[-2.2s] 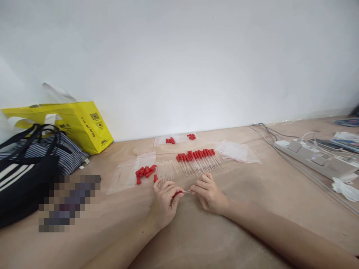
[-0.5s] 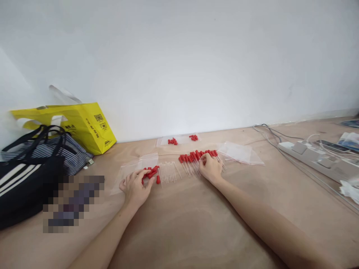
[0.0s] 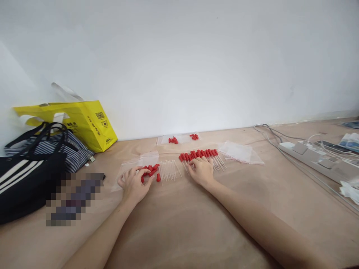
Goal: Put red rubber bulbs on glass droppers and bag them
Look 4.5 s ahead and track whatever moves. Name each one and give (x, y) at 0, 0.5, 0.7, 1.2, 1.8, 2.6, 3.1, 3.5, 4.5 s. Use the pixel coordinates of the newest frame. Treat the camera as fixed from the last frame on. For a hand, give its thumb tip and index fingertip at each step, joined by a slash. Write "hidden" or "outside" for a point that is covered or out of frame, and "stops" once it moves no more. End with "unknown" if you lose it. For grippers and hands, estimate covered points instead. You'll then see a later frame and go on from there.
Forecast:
red rubber bulb: (158, 177) (156, 176) (153, 175) (179, 191) (180, 185) (181, 193) (178, 189) (175, 168) (175, 159)
glass dropper tube: hidden hidden (176, 168) (202, 180) (191, 187) (191, 192) (190, 189) (184, 176) hidden
left hand: (152, 175)/(150, 174) (159, 177)/(154, 179) (155, 175)/(153, 178) (179, 193)/(182, 187) (180, 186)/(184, 187) (185, 193)/(186, 196) (182, 189)/(182, 190) (165, 177)/(162, 166) (149, 173)/(147, 175)
right hand: (189, 164)/(191, 167) (179, 169)/(180, 166) (180, 169)/(180, 166) (207, 183)/(205, 184) (198, 190)/(192, 188) (200, 193)/(192, 193) (196, 190)/(191, 188) (188, 181)/(187, 181) (174, 167)/(177, 168)

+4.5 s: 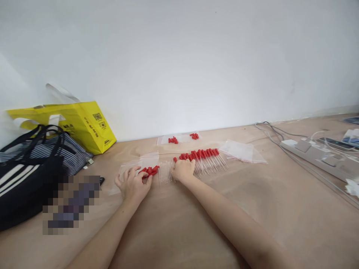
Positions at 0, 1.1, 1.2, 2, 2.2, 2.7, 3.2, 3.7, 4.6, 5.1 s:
red rubber bulb: (146, 175) (182, 190) (182, 190) (182, 194) (183, 196) (184, 197) (186, 197) (181, 194) (178, 160) (178, 160)
glass dropper tube: (172, 171) (195, 190) (194, 190) (193, 193) (194, 195) (194, 196) (194, 195) (193, 195) (183, 169) hidden
pile of red rubber bulbs: (150, 171) (150, 171) (150, 171) (150, 171) (150, 171) (150, 171) (150, 171) (150, 171) (152, 171) (158, 173)
left hand: (150, 175)/(148, 177) (182, 190)/(185, 191) (182, 190)/(185, 191) (184, 194)/(186, 196) (186, 195)/(187, 198) (187, 197)/(189, 200) (188, 197)/(190, 199) (183, 195)/(184, 192) (153, 171)/(153, 167) (158, 175)/(159, 168)
right hand: (174, 168)/(177, 169) (205, 191)/(204, 193) (204, 191)/(204, 193) (206, 193)/(198, 193) (203, 195)/(198, 195) (200, 196)/(196, 198) (198, 196)/(195, 198) (198, 196)/(196, 195) (185, 171)/(186, 172) (180, 174)/(183, 175)

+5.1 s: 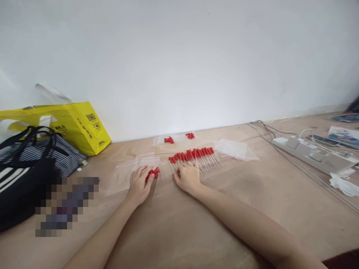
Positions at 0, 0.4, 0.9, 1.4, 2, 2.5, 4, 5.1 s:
pile of red rubber bulbs: (153, 173) (160, 176) (164, 180) (158, 179) (155, 180) stops
red rubber bulb: hidden hidden hidden hidden (169, 179) (176, 192) (177, 194) (178, 196)
glass dropper tube: hidden hidden (184, 192) (185, 188) (198, 183) (192, 198) (188, 191) (187, 193)
left hand: (153, 175)/(154, 168) (162, 179)/(163, 171) (159, 180)/(160, 173) (159, 180)/(159, 175) (169, 181)/(171, 178) (173, 195)/(180, 191) (180, 192)/(182, 194) (184, 196)/(184, 196)
right hand: (175, 173)/(179, 175) (185, 176)/(186, 178) (194, 184)/(197, 188) (186, 187)/(189, 188) (202, 181)/(204, 184) (200, 195)/(203, 193) (194, 190)/(194, 194) (191, 191)/(190, 196)

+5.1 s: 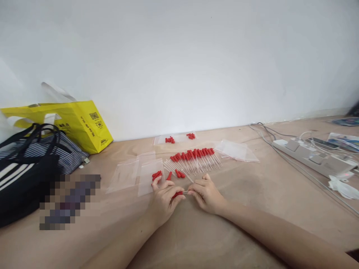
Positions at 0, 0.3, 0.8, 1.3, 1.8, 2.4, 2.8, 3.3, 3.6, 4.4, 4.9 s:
red rubber bulb: (178, 194) (178, 194) (176, 189) (214, 159) (213, 157) hidden hidden hidden hidden hidden hidden
glass dropper tube: (187, 192) (188, 192) (186, 189) (217, 165) (216, 164) hidden hidden hidden hidden hidden hidden
red rubber bulb: (182, 175) (182, 175) (182, 175) (182, 175) (182, 175) (182, 175) (182, 175) (178, 191) (176, 191) (179, 187) (180, 193)
glass dropper tube: (190, 178) (190, 178) (190, 178) (190, 178) (190, 178) (189, 179) (191, 179) (195, 189) (194, 191) (189, 187) (189, 192)
left hand: (184, 194)/(184, 195) (183, 194)/(183, 196) (178, 191)/(180, 193) (168, 184)/(168, 176) (167, 185)/(168, 178) (181, 178)/(182, 174) (183, 175)/(184, 176) (171, 196)/(180, 195) (178, 197)/(179, 189) (178, 187)/(183, 187) (183, 192)/(184, 194)
right hand: (191, 190)/(190, 195) (191, 190)/(191, 195) (192, 191)/(187, 192) (214, 162)/(213, 162) (215, 160)/(216, 159) (187, 179)/(193, 181) (192, 178)/(196, 181) (201, 188)/(204, 187) (197, 191)/(201, 188) (193, 188)/(190, 190) (193, 191)/(190, 195)

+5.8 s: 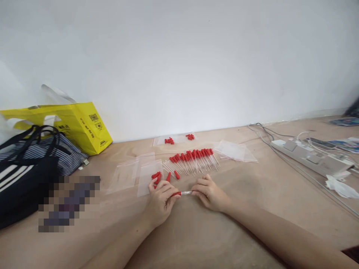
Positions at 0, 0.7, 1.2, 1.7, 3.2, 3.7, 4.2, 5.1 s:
red rubber bulb: (176, 194) (183, 156) hidden hidden hidden hidden hidden hidden
glass dropper tube: (187, 193) (187, 164) hidden hidden hidden hidden hidden hidden
red rubber bulb: (177, 175) (177, 175) (177, 175) (174, 181) (173, 187) (175, 185) (178, 192) (176, 190)
left hand: (178, 193)/(179, 196) (168, 183)/(165, 177) (168, 180)/(166, 181) (153, 176)/(149, 176) (173, 186)/(175, 187) (175, 186)/(179, 184) (179, 190)/(180, 194) (180, 190)/(181, 188)
right hand: (194, 192)/(191, 194) (189, 161)/(189, 161) (175, 173)/(182, 175) (172, 182)/(179, 184) (196, 186)/(200, 185) (195, 185)/(189, 184) (199, 189)/(189, 189) (194, 188)/(189, 188)

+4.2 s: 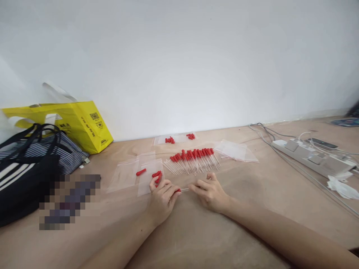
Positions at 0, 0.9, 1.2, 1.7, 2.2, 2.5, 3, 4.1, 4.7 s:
red rubber bulb: (178, 191) (177, 189) (175, 189) (185, 157) hidden hidden hidden hidden hidden
glass dropper tube: (187, 190) (187, 188) (186, 189) (190, 166) hidden hidden hidden hidden hidden
red rubber bulb: (141, 172) (141, 172) (141, 172) (141, 171) (142, 171) (142, 171) (141, 171) (178, 190) (176, 185)
glass dropper tube: hidden hidden hidden hidden hidden hidden (172, 171) (190, 189) (187, 186)
left hand: (179, 190)/(181, 194) (180, 190)/(181, 188) (177, 189)/(179, 192) (151, 172)/(150, 171) (144, 170)/(145, 169) (144, 171)/(145, 170) (142, 170)/(143, 171) (178, 188)/(180, 190) (177, 186)/(179, 188)
right hand: (199, 189)/(189, 188) (194, 187)/(189, 187) (194, 188)/(191, 188) (192, 168)/(191, 166) (183, 164)/(183, 166) (178, 167)/(179, 169) (175, 169)/(178, 172) (195, 187)/(198, 187) (193, 188)/(192, 189)

